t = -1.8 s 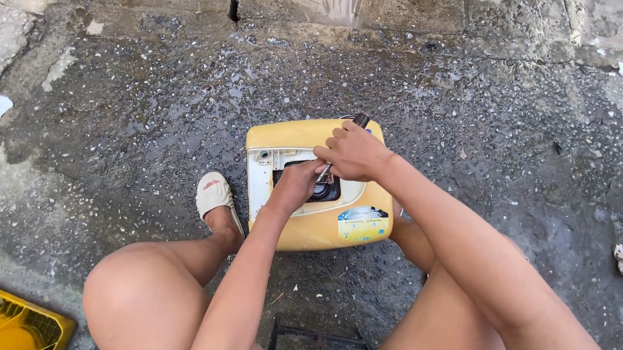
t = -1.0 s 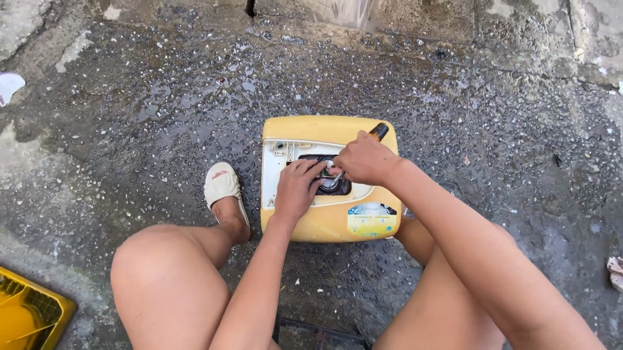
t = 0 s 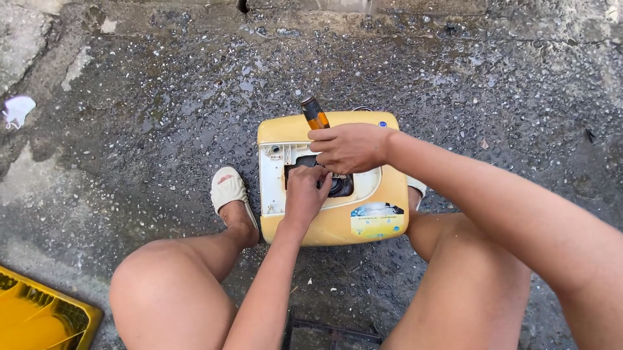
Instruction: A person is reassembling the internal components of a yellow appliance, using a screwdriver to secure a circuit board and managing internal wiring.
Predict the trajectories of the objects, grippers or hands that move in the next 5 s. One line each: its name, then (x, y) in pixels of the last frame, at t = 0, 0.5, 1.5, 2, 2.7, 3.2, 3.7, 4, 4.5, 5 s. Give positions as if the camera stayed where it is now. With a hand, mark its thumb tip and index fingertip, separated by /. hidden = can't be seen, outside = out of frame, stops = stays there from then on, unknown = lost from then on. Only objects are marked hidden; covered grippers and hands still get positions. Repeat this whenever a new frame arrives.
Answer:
screwdriver with black and orange handle: (317, 120) (335, 107) (381, 124) (324, 117) (319, 110) (321, 114) (357, 115) (379, 124) (382, 138) (348, 115)
right hand: (335, 163)/(336, 159) (317, 166)/(338, 155) (345, 159)/(354, 160) (337, 162)/(338, 161) (335, 158)/(338, 156) (333, 161)/(337, 157) (342, 160)/(349, 163) (347, 158)/(352, 163) (340, 169)/(350, 171) (335, 162)/(344, 161)

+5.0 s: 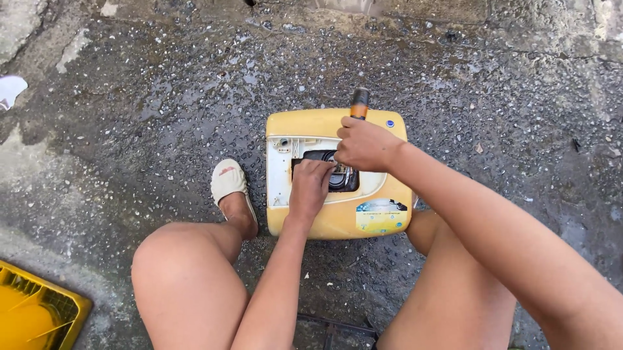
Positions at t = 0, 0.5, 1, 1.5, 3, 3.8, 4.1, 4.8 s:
screwdriver with black and orange handle: (358, 111) (334, 108) (370, 110) (384, 121) (336, 108) (394, 143) (364, 108) (389, 125)

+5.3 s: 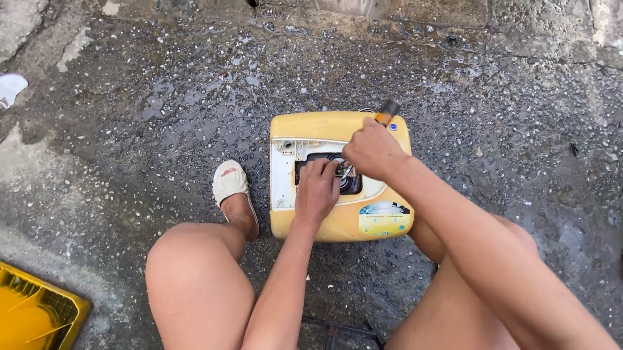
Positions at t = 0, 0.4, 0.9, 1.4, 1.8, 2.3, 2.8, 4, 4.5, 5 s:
screwdriver with black and orange handle: (384, 118) (349, 111) (403, 142) (378, 115) (364, 111) (399, 144) (372, 116) (387, 122) (383, 129) (418, 107)
small silver wrench: (347, 170) (341, 167) (343, 167) (343, 170) (343, 169) (343, 171) (344, 172) (344, 171) (346, 183) (346, 139)
left hand: (333, 174)/(338, 165) (334, 178)/(337, 170) (335, 177)/(339, 166) (333, 177)/(337, 167) (333, 177)/(337, 170) (334, 177)/(339, 167) (339, 174)/(337, 172) (337, 171)/(333, 173) (325, 166)/(325, 166) (326, 161)/(326, 163)
right hand: (351, 158)/(360, 156) (349, 157)/(358, 157) (353, 164)/(364, 158) (353, 153)/(358, 159) (348, 155)/(357, 157) (358, 166)/(362, 162) (353, 156)/(360, 161) (351, 156)/(358, 156) (360, 161)/(363, 169) (361, 141)/(367, 137)

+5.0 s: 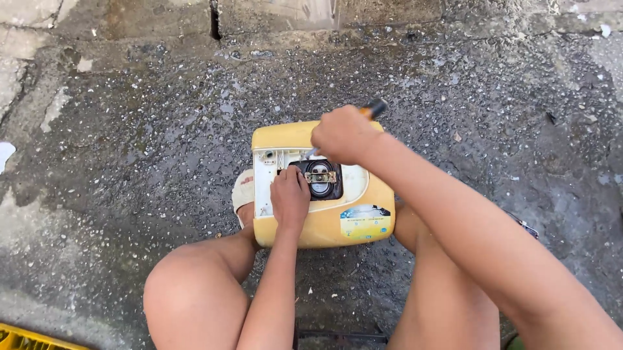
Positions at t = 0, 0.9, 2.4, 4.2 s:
screwdriver with black and orange handle: (368, 112) (466, 340) (461, 320) hidden
small silver wrench: (313, 152) (473, 312) (491, 286) (491, 286)
left hand: (298, 176)/(299, 178) (310, 172)/(306, 172) (310, 172)/(304, 172) (262, 191)/(259, 185)
right hand: (321, 152)/(328, 148) (476, 318)/(473, 315) (460, 314)/(453, 318) (519, 223)/(546, 220)

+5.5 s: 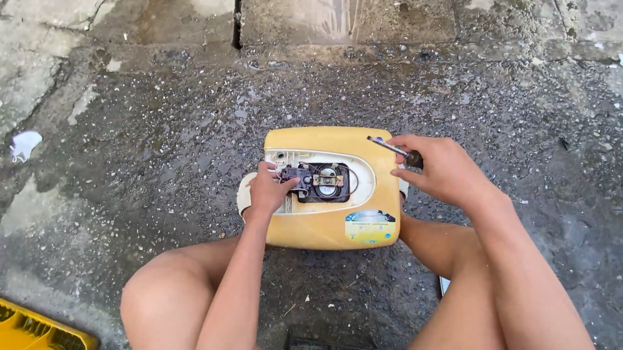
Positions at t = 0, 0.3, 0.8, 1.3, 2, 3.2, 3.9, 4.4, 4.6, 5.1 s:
screwdriver with black and orange handle: (404, 154) (404, 157) (410, 148) (412, 151) (404, 150) (478, 253) (474, 237) (501, 237) (541, 185) (361, 130)
left hand: (296, 183)/(274, 171) (296, 183)/(279, 175) (294, 181)/(278, 173) (295, 178)/(279, 175) (295, 178)/(279, 175) (266, 172)/(259, 170) (231, 181)/(226, 184) (268, 165)/(261, 165) (311, 144)/(309, 136) (326, 132)/(327, 128)
right hand: (395, 173)/(389, 142) (396, 172)/(391, 146) (414, 161)/(413, 146) (414, 164)/(411, 152) (407, 164)/(403, 149) (464, 243)/(466, 243) (465, 235)/(467, 235) (485, 224)/(489, 227) (505, 172)/(515, 175) (329, 143)/(330, 130)

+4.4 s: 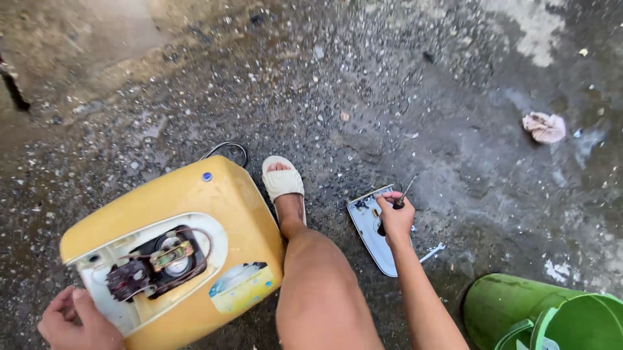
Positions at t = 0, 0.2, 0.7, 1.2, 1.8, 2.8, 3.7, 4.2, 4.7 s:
screwdriver with black and orange handle: (398, 202) (382, 174) (31, 303) outside outside outside (0, 330) outside outside
left hand: (77, 291)/(71, 294) (70, 277)/(62, 266) outside outside outside outside outside outside outside
right hand: (379, 196)/(384, 197) (342, 174)/(353, 174) outside outside outside outside (20, 318)/(14, 305) (6, 304)/(9, 295) outside

